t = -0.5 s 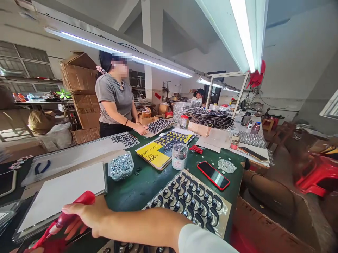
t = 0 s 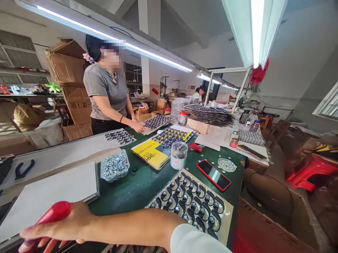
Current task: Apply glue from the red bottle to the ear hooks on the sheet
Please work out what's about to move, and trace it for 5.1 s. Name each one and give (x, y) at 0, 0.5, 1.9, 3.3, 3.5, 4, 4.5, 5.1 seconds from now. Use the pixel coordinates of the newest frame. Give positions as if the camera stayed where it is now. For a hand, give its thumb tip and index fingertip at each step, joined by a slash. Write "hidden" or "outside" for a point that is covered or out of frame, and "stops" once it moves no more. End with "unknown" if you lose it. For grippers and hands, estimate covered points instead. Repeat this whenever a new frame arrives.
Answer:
red glue bottle: (67, 218) (75, 218) outside outside outside outside outside outside

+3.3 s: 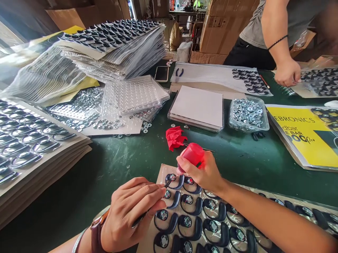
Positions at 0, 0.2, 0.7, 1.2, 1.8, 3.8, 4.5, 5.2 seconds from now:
red glue bottle: (191, 157) (190, 158) (192, 159) (189, 160) (183, 177) (186, 180) (188, 175) (183, 195)
black tweezers: (154, 197) (146, 194) (145, 185) (165, 196) (161, 211) (134, 213) (141, 221) (153, 239)
left hand: (159, 200)/(167, 193) (156, 188)/(164, 186) (153, 183)/(161, 183) (160, 222)/(167, 205) outside/(158, 227) (143, 208)/(153, 208) (144, 223)/(157, 216) outside
right hand: (178, 158)/(183, 169) (177, 162)/(180, 171) (178, 166)/(181, 167) (175, 166)/(179, 169) (168, 187)/(171, 182) (169, 190)/(172, 185) (171, 182)/(176, 181) (165, 213)/(169, 202)

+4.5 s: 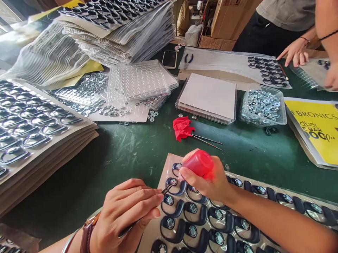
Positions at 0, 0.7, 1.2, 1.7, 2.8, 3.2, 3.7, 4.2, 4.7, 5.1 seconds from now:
red glue bottle: (197, 164) (191, 184) (190, 190) (193, 186) (194, 190) (191, 205) (197, 205) (194, 214) (196, 210) (198, 211)
black tweezers: (151, 205) (160, 221) (160, 223) (162, 220) (153, 224) (136, 209) outside outside stops
left hand: (153, 206)/(165, 201) outside/(160, 240) outside/(160, 242) outside/(159, 243) (146, 245)/(160, 232) (143, 205)/(151, 209) outside outside outside outside
right hand: (180, 170)/(184, 169) (173, 199)/(177, 189) (171, 206)/(175, 188) (175, 199)/(179, 188) (175, 203)/(179, 195) (167, 224)/(172, 197) (176, 220)/(179, 206) (173, 229)/(178, 219) (177, 220)/(182, 213) (178, 218)/(181, 213)

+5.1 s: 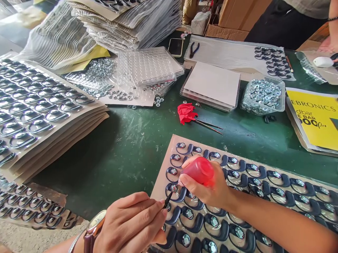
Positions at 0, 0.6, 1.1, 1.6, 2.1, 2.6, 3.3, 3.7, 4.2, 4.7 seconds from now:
red glue bottle: (198, 172) (198, 176) (196, 179) (195, 180) (197, 188) (188, 202) (193, 199) (193, 198) (195, 202) (190, 207)
black tweezers: (166, 202) (151, 210) (145, 205) (145, 192) (144, 241) (157, 234) (157, 231) (156, 234) (132, 248) (133, 224)
left hand: (159, 240)/(166, 218) (156, 215)/(166, 209) (153, 202)/(163, 202) (154, 189)/(160, 192) outside/(156, 241) outside outside/(156, 249) outside/(156, 250) (142, 246)/(154, 240) (139, 222)/(148, 224)
right hand: (181, 176)/(183, 175) (181, 180)/(184, 180) (178, 189)/(183, 186) (175, 194)/(179, 182) (176, 202)/(179, 190) (167, 217)/(172, 200) (172, 207)/(178, 202) (173, 207)/(177, 200) (175, 211)/(182, 210) (168, 224)/(173, 206)

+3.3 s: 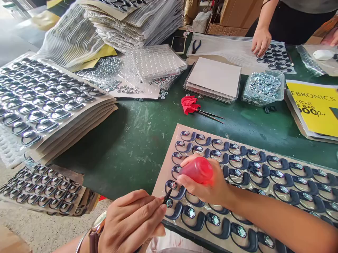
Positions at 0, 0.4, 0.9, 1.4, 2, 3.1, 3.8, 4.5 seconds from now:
red glue bottle: (197, 171) (197, 170) (198, 173) (194, 178) (197, 189) (195, 193) (196, 197) (194, 202)
black tweezers: (165, 200) (165, 199) (146, 205) (145, 189) (157, 223) (158, 224) (154, 229) (134, 219)
left hand: (155, 232)/(165, 212) (157, 228)/(166, 211) (154, 203)/(164, 201) (151, 187)/(158, 189) outside/(157, 237) outside/(159, 243) outside/(157, 238) (141, 217)/(150, 217)
right hand: (179, 177)/(184, 174) (179, 177)/(183, 173) (181, 180)/(187, 181) (175, 191)/(179, 178) (177, 199)/(182, 193) (176, 203)/(182, 203) (175, 209)/(184, 205) (173, 218)/(177, 201)

